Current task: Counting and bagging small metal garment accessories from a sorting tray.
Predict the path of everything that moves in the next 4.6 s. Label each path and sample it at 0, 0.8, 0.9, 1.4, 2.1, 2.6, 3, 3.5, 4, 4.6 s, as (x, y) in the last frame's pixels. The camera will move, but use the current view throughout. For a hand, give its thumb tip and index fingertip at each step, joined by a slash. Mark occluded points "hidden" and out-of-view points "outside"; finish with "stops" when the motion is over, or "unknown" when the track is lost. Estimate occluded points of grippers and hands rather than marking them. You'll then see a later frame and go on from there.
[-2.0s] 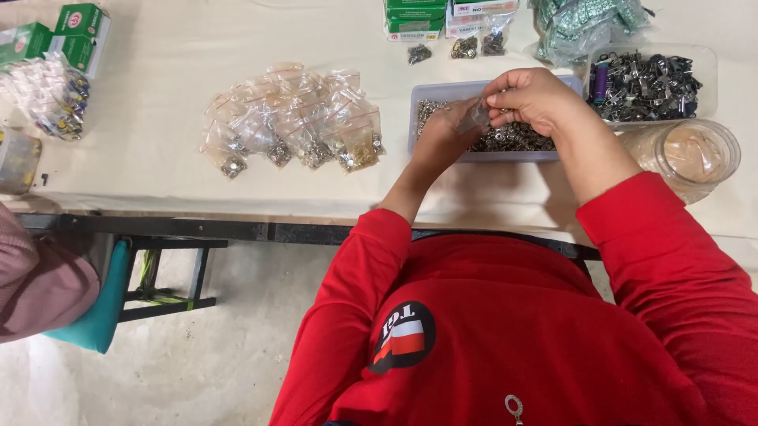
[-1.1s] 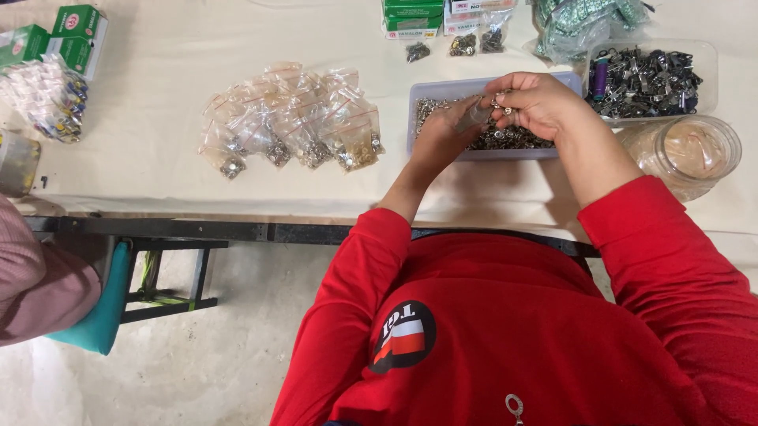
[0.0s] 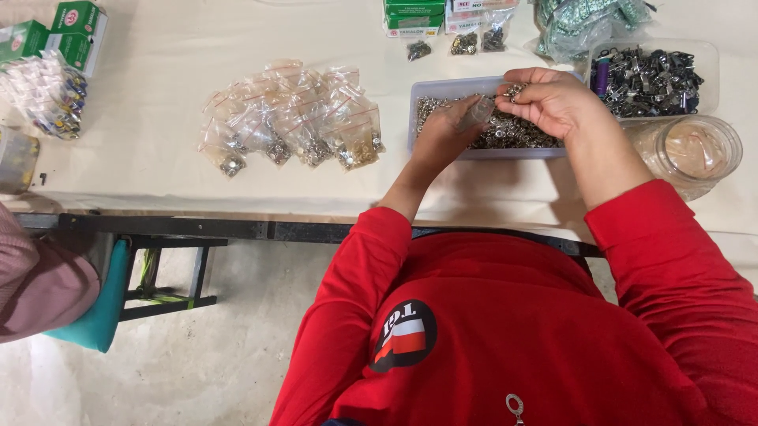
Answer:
handful of silver snap fasteners: (513, 92) (518, 96) (513, 89) (496, 95) (494, 97) (491, 100) (509, 90) (497, 94) stops
right hand: (514, 99)/(506, 80) (516, 87)/(512, 78) (511, 93)/(504, 78) (495, 95)/(487, 89) (489, 104)/(482, 93) (489, 98)/(487, 90) (508, 94)/(502, 80) (492, 95)/(488, 87) (493, 99)/(482, 90) (499, 102)/(483, 91)

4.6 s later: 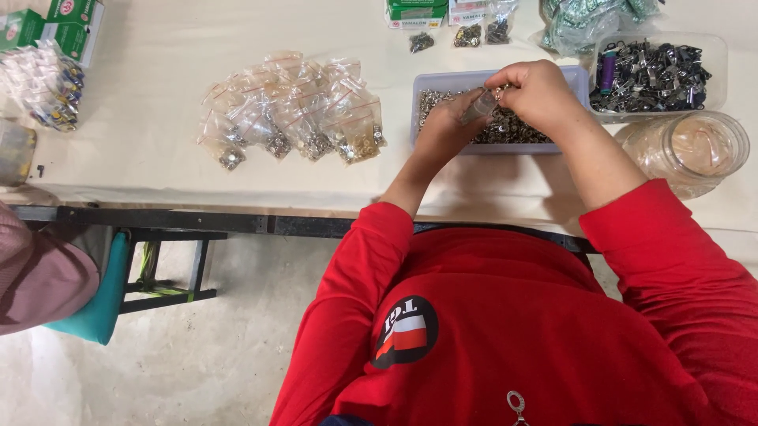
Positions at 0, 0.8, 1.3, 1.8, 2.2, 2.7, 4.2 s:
handful of silver snap fasteners: (499, 91) (500, 92) (521, 80) (522, 79) hidden hidden hidden
right hand: (504, 97)/(487, 85) (502, 94)/(484, 90) (524, 100)/(500, 74) (517, 79)/(508, 69) (496, 93)/(479, 89) (487, 67)/(475, 62) (528, 101)/(525, 91)

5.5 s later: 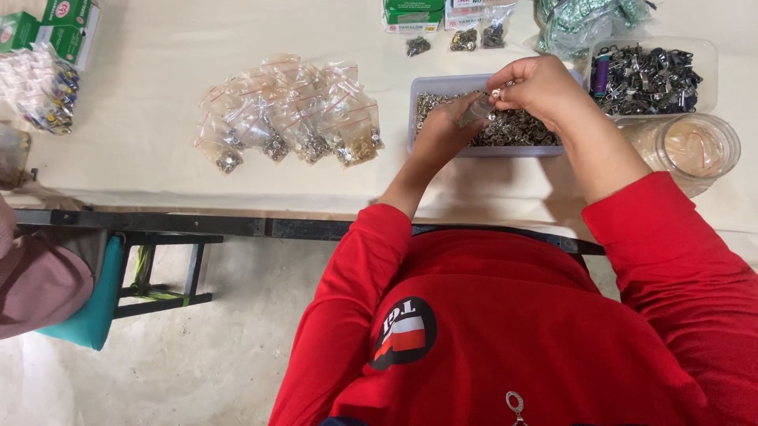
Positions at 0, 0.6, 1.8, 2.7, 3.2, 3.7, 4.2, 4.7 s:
right hand: (496, 96)/(489, 87) (505, 95)/(493, 80) (504, 95)/(494, 81) (496, 98)/(483, 92) (511, 96)/(496, 79) (504, 94)/(493, 80) (498, 96)/(481, 82) (506, 65)/(460, 57)

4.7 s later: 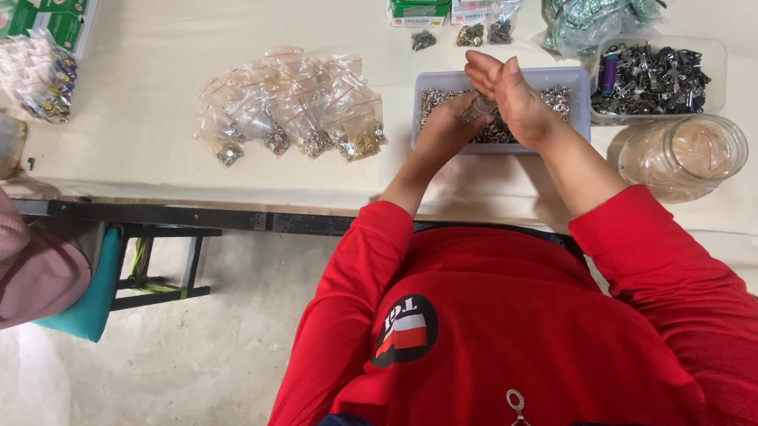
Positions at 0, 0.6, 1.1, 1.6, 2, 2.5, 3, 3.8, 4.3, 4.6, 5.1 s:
small clear zip bag: (477, 110) (465, 94) (470, 104) (474, 106) stops
left hand: (488, 121)/(489, 103) (471, 97)/(475, 81) (484, 111)/(481, 89) (483, 117)/(481, 93) (486, 118)/(489, 94) (490, 119)/(493, 95) (491, 119)/(495, 95) (489, 119)/(491, 94) (489, 120)/(492, 101) (491, 122)/(490, 95) (490, 120)/(491, 94)
right hand: (516, 62)/(468, 53) (521, 139)/(505, 108) (528, 119)/(520, 108) (519, 118)/(516, 109) (526, 96)/(527, 89) (502, 94)/(490, 91) (504, 98)/(491, 95) (509, 84)/(493, 78) (500, 93)/(485, 92) (517, 122)/(508, 112) (520, 115)/(514, 107)

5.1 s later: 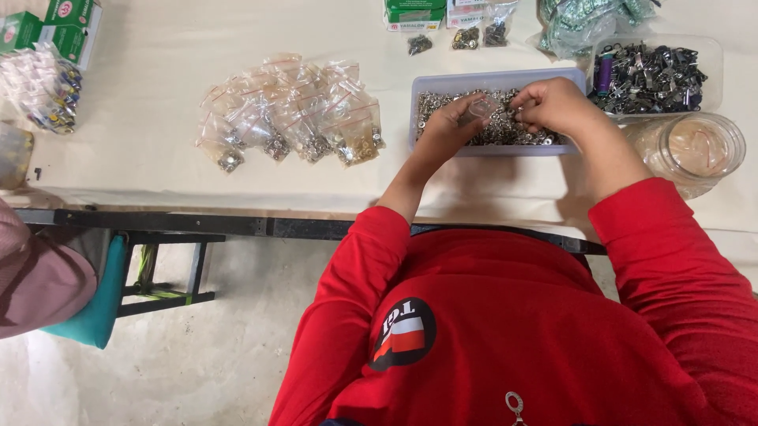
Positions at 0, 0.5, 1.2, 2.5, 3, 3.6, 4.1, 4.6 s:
handful of silver snap fasteners: (520, 115) (522, 102) (498, 84) (489, 95) (495, 94) (492, 98) hidden hidden
right hand: (517, 117)/(511, 108) (523, 107)/(514, 93) (492, 91)/(489, 79) (489, 103)/(484, 92) (497, 102)/(488, 89) (496, 105)/(485, 91) (494, 97)/(493, 92) (512, 92)/(489, 89)

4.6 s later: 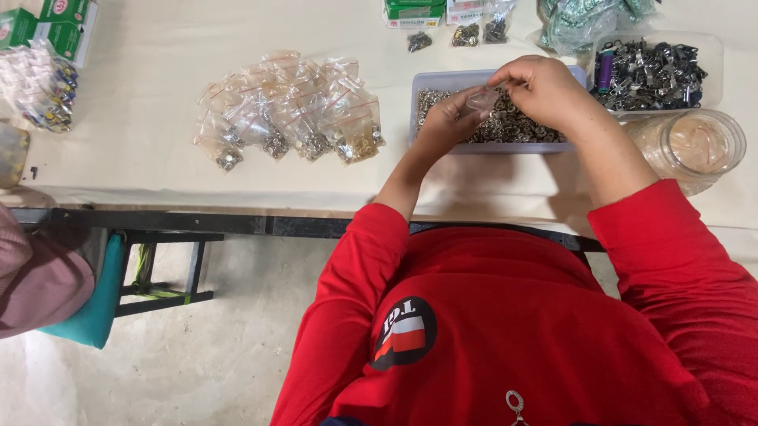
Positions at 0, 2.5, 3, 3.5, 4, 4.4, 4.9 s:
small clear zip bag: (478, 102) (267, 140) (271, 148) stops
small clear zip bag: hidden hidden hidden (531, 148) (489, 170) (481, 174) (485, 185)
left hand: (486, 114)/(489, 90) (287, 154)/(240, 149) (341, 142)/(294, 111) (490, 209)/(484, 147) (503, 192)/(461, 125) (501, 198)/(461, 115) (499, 208)/(482, 117)
right hand: (514, 88)/(491, 84) (655, 157)/(663, 150) (687, 135)/(685, 133) (563, 143)/(567, 148) (491, 170)/(493, 166) (523, 159)/(521, 141) (504, 189)/(502, 179)

